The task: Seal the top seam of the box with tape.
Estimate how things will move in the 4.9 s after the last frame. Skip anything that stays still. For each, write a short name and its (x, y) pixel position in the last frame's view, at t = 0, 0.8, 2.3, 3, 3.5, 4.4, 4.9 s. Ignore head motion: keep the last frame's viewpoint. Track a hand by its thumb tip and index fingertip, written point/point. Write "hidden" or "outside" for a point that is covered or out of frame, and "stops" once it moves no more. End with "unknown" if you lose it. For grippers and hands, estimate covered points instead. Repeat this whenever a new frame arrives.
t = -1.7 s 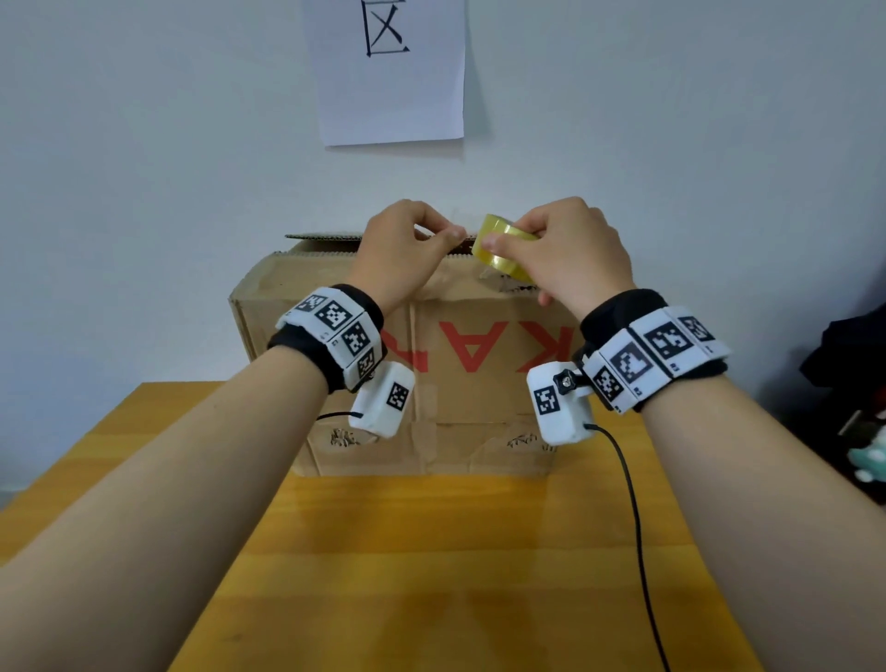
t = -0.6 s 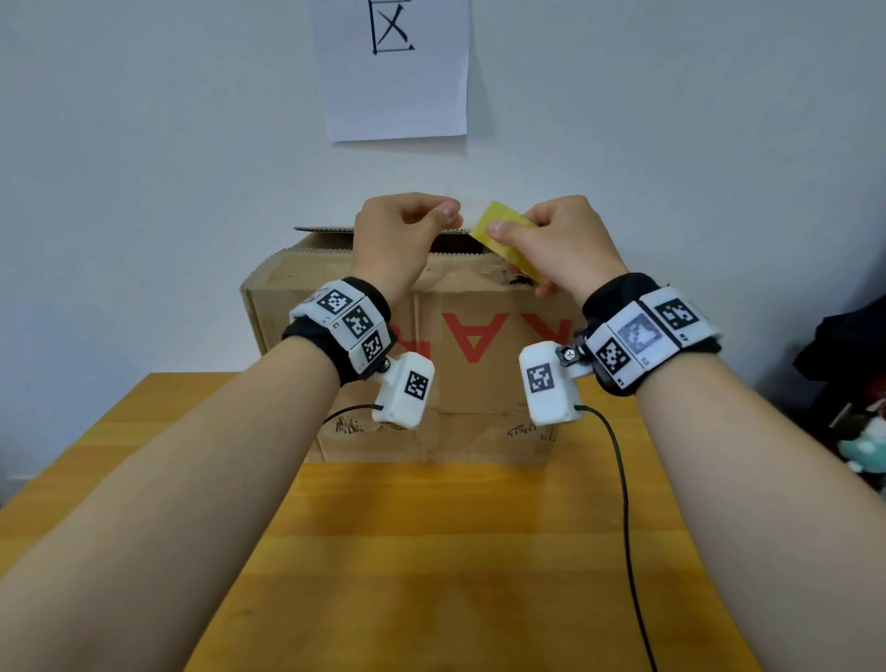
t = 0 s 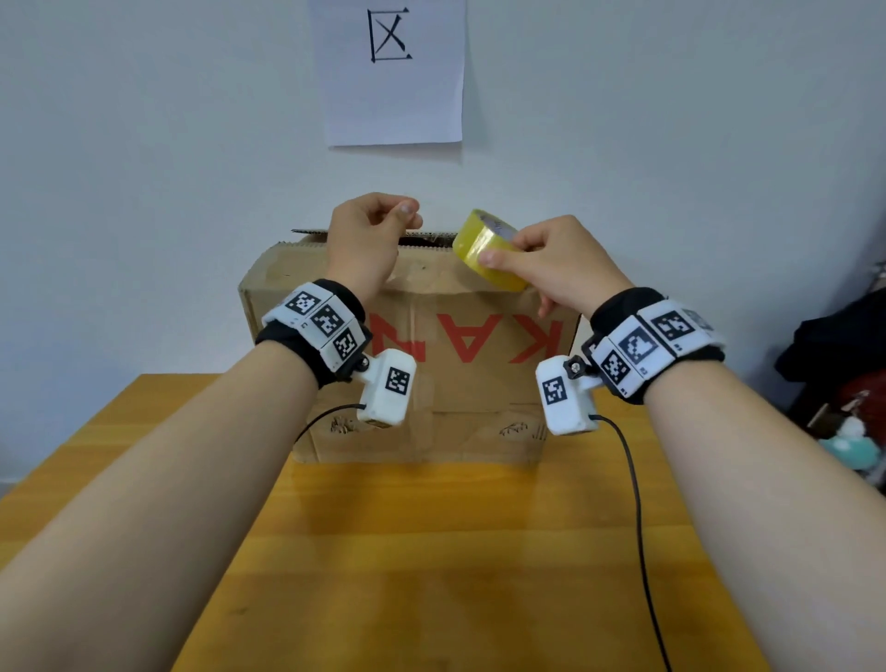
yellow tape roll: (491, 249) (488, 221) (533, 214) (560, 241) (520, 184) (513, 226) (502, 226)
left hand: (407, 202)/(417, 204) (374, 170)/(385, 173) (345, 128)/(360, 136) (360, 198)/(368, 215) (343, 181)/(347, 188) (357, 226)/(349, 228) (320, 219)/(320, 227)
right hand: (480, 248)/(507, 272) (475, 234)/(496, 231) (578, 226)/(571, 198) (581, 214)/(587, 244) (541, 182)/(550, 201) (522, 243)/(539, 235) unknown

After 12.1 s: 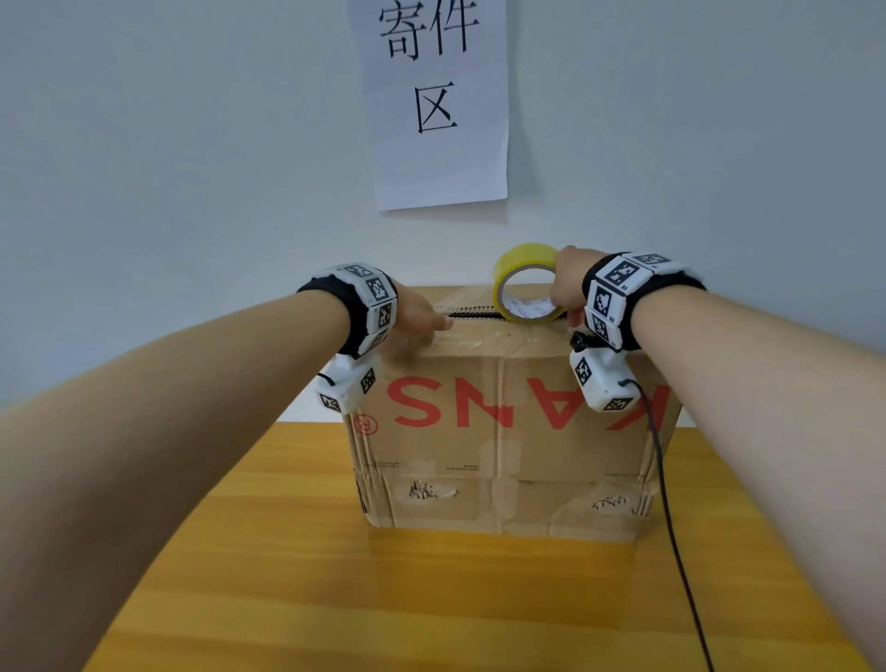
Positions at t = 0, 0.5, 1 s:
right hand: (551, 293)/(557, 286) (539, 301)/(546, 285) (551, 296)/(560, 266)

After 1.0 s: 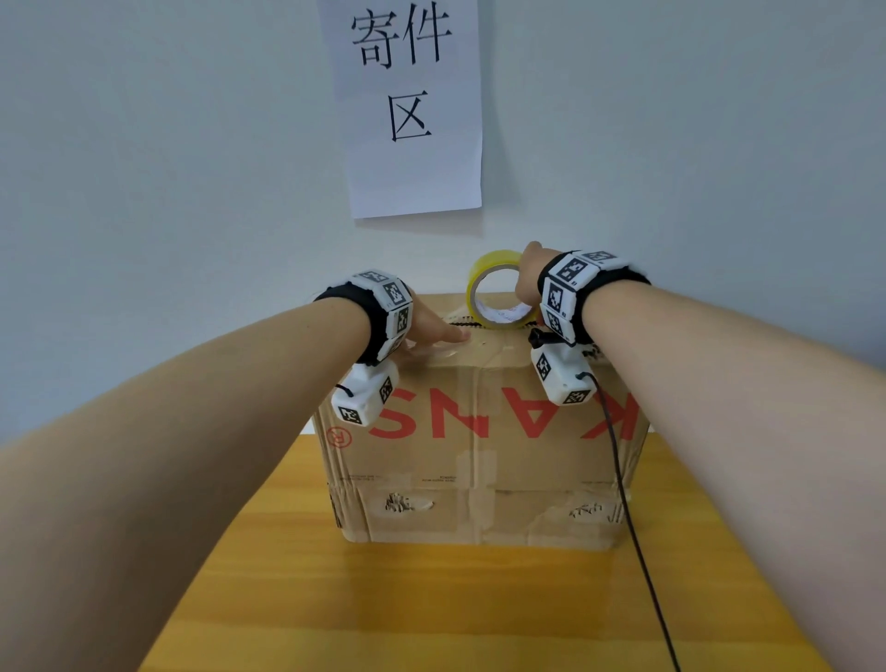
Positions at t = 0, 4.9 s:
yellow tape roll: (501, 288) (534, 291)
right hand: (526, 304)/(534, 275) (554, 288)/(560, 277)

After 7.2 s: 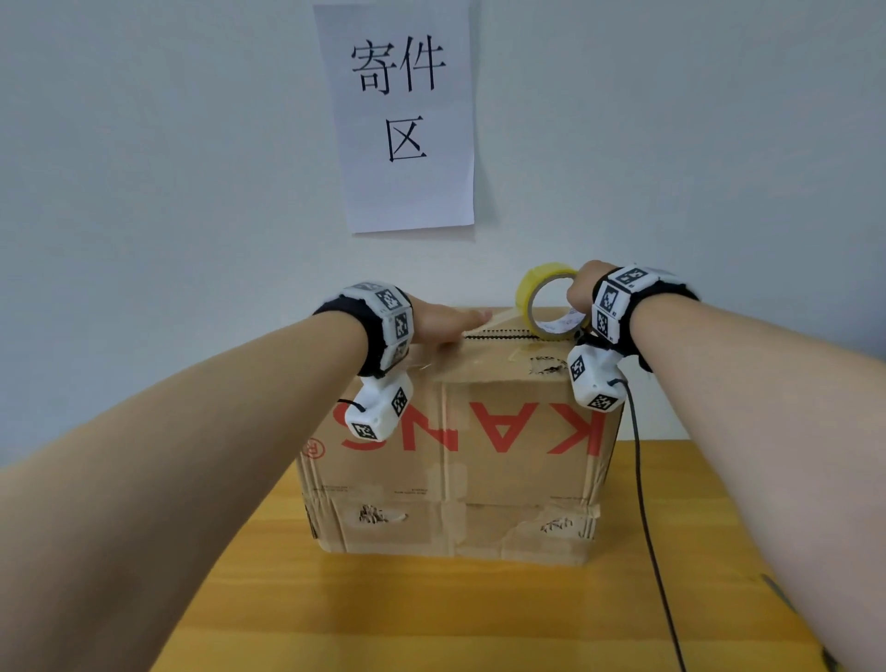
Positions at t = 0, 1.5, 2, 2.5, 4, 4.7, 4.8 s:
yellow tape roll: (552, 302) hidden (542, 304) (493, 319) (547, 324) stops
cardboard box with red lettering: (454, 432) hidden (463, 431) (404, 471) (417, 465) stops

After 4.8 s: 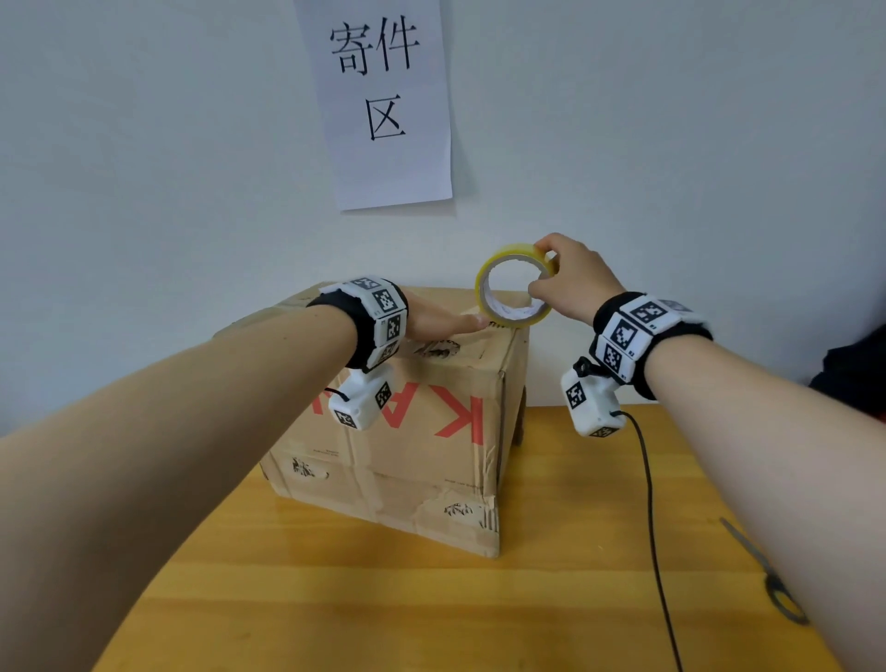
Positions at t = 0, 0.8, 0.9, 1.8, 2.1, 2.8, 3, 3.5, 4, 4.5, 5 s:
yellow tape roll: (515, 285) (500, 285) (506, 284) (561, 302) (567, 305) (578, 324) (580, 329) (576, 363) (562, 341) (538, 374) (538, 374)
left hand: (491, 315)/(455, 324) (464, 326)/(464, 330) (461, 325)/(462, 332) (487, 313)/(470, 343) (486, 309)/(470, 334) (498, 317)/(459, 345) (501, 322)/(467, 339) (517, 332)/(480, 329) (498, 324)/(474, 325) (481, 315)/(463, 337) (471, 313)/(451, 337)
right hand: (533, 285)/(532, 253) (521, 298)/(521, 280) (526, 298)/(525, 284) (592, 292)/(580, 290) (600, 297)/(586, 289) (609, 315)/(602, 310) (611, 320)/(604, 316) (601, 356)/(598, 352) (573, 312)/(572, 311) (537, 307)/(531, 292) (486, 302)/(482, 304)

